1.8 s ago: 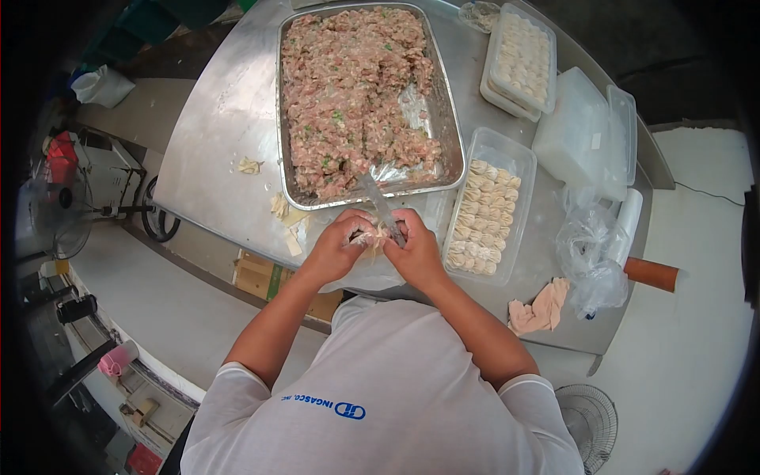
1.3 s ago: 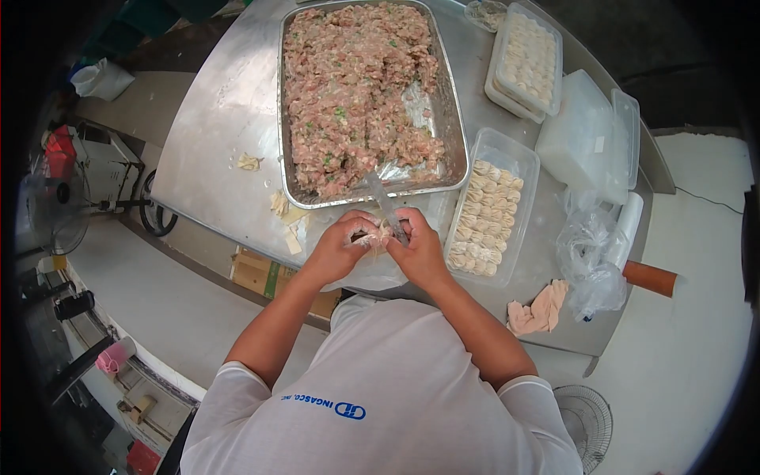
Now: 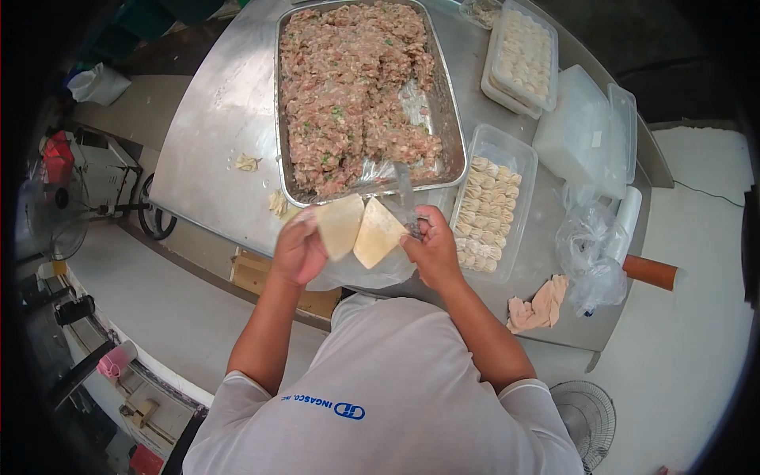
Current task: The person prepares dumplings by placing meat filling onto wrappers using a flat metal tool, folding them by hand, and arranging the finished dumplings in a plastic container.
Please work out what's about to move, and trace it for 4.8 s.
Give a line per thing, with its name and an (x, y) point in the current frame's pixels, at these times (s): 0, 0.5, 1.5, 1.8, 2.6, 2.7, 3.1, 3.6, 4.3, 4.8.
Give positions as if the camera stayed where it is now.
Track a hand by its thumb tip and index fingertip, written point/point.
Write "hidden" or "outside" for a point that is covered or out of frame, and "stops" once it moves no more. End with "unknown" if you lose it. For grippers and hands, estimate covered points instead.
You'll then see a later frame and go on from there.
flat metal spatula: (406, 199) (413, 213) (406, 207) (413, 217) (403, 209) (394, 207) (386, 211) (395, 182) (356, 206) (389, 229)
dumpling wrapper: (378, 234) (381, 237) (380, 248) (306, 212) (328, 209) (330, 209) (317, 208) (298, 215) (321, 196) (345, 210)
left hand: (318, 217)/(332, 203) (352, 218)/(360, 206) (380, 246)/(378, 239) (276, 193)/(289, 186) (308, 191)/(322, 175) (303, 186)/(324, 168) (289, 191)/(310, 175) (271, 201)/(289, 188) (288, 179)/(314, 164) (360, 223)/(354, 189)
right hand: (399, 232)/(408, 209) (403, 249)/(412, 219) (393, 245)/(401, 216) (406, 246)/(411, 225) (416, 236)/(415, 211) (421, 237)/(415, 214) (448, 232)/(431, 213) (448, 175)/(434, 169) (411, 219)/(392, 205) (444, 253)/(428, 234)

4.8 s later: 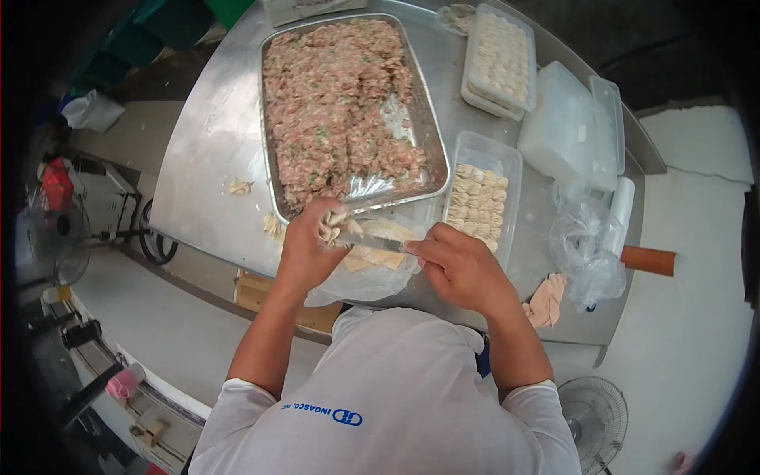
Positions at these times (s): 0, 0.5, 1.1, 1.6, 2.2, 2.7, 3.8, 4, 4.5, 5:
flat metal spatula: (374, 242) (473, 222) (548, 241) (510, 195) (505, 252) (522, 217) (515, 223) (519, 227) (440, 185) (407, 191)
dumpling wrapper: (332, 227) (419, 222) (479, 213) (443, 181) (533, 217) (512, 179) (505, 187) stops
dumpling wrapper: (380, 246) (380, 246) (380, 246) (380, 246) (380, 246) (380, 246) (380, 246) (380, 246) (380, 246) (360, 240)
open clear plastic container of dumplings: (481, 204) (481, 204) (481, 204) (478, 212) (486, 225) (484, 221) (472, 220) (474, 220) (480, 217) (480, 217)
left hand: (348, 239)/(340, 206) (446, 215)/(448, 207) (485, 216)/(499, 203) (450, 192)/(447, 178) (522, 224)/(553, 215) (518, 191)/(526, 176) (507, 191)/(512, 184) (497, 184)/(512, 174) (369, 263)/(379, 243) (336, 239)/(340, 237)
right hand: (429, 261)/(412, 245) (437, 263)/(435, 251) (516, 256)/(516, 251) (511, 227)/(517, 224) (514, 255)/(524, 253) (518, 241)/(523, 239) (509, 233)/(512, 237) (509, 232)/(512, 235) (484, 210)/(477, 192) (453, 185)/(447, 186)

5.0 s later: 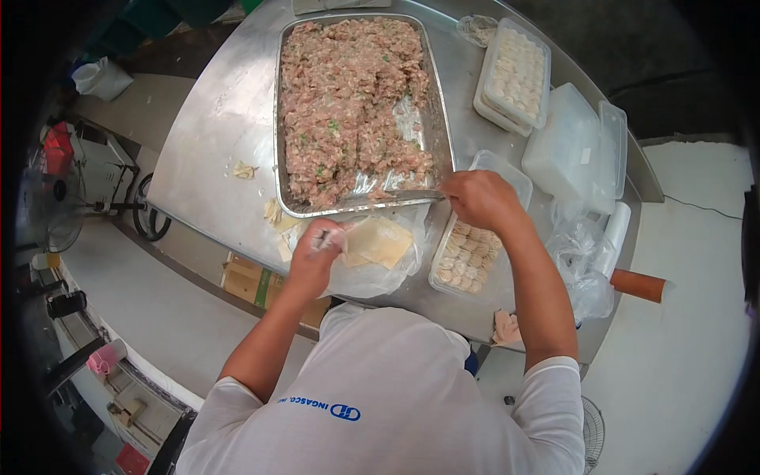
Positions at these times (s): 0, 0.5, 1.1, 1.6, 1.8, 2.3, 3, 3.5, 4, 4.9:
flat metal spatula: (413, 194) (394, 191) (394, 197) (371, 183) (378, 197) (365, 208) (420, 190) (417, 197) (434, 337) (495, 307)
dumpling wrapper: (360, 236) (311, 223) (301, 195) (287, 211) (284, 209) (317, 197) (320, 205) (319, 215) (395, 316) (450, 327)
left hand: (338, 233)/(341, 231) (285, 206)/(306, 190) (284, 183)/(302, 170) (262, 198)/(280, 186) (259, 199)/(279, 186) (303, 186)/(319, 169) (288, 184)/(321, 176) (287, 196)/(321, 186) (382, 321)/(401, 293) (474, 319)/(474, 313)
right hand: (459, 192)/(452, 192) (442, 184)/(436, 184) (444, 192)/(432, 183) (417, 181)/(412, 181) (422, 184)/(414, 183) (424, 224)/(409, 213) (460, 233)/(454, 211) (454, 241)/(447, 221) (479, 352)/(477, 344) (459, 345)/(455, 331)

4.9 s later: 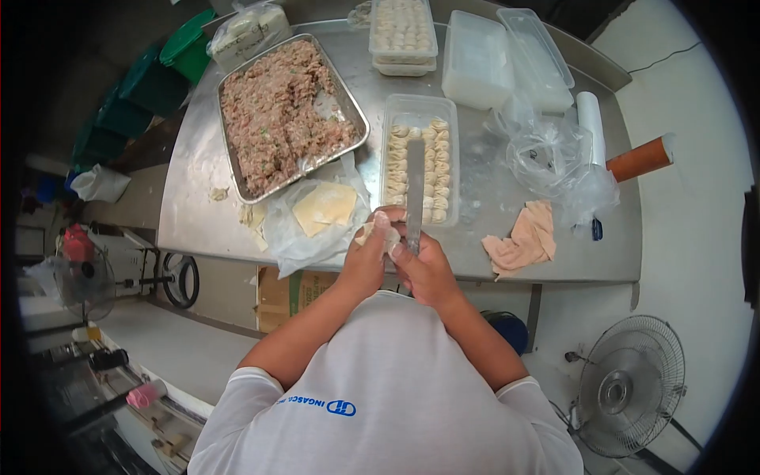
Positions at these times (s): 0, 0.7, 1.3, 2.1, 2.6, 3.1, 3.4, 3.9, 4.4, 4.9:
flat metal spatula: (414, 196) (487, 165) (484, 170) (359, 177) (363, 198) (461, 201) (494, 206) (467, 213) (461, 200) (422, 210)
dumpling wrapper: (380, 235) (426, 136) (434, 118) (441, 119) stops
left hand: (392, 213)/(398, 212) (424, 140)/(433, 125) (436, 119)/(437, 108) (353, 151)/(380, 160) (367, 168)/(388, 188) (471, 180)/(488, 199) (492, 171)/(509, 184) (455, 179)/(477, 185) (454, 168)/(471, 182) (413, 178)/(433, 179)
right hand: (390, 247)/(388, 238) (458, 186)/(465, 177) (474, 188)/(472, 187) (516, 212)/(516, 202) (551, 241)/(550, 239) (540, 246)/(540, 253) (561, 244)/(568, 241) (535, 244)/(536, 238) (552, 244)/(551, 247) (710, 297)/(690, 328)

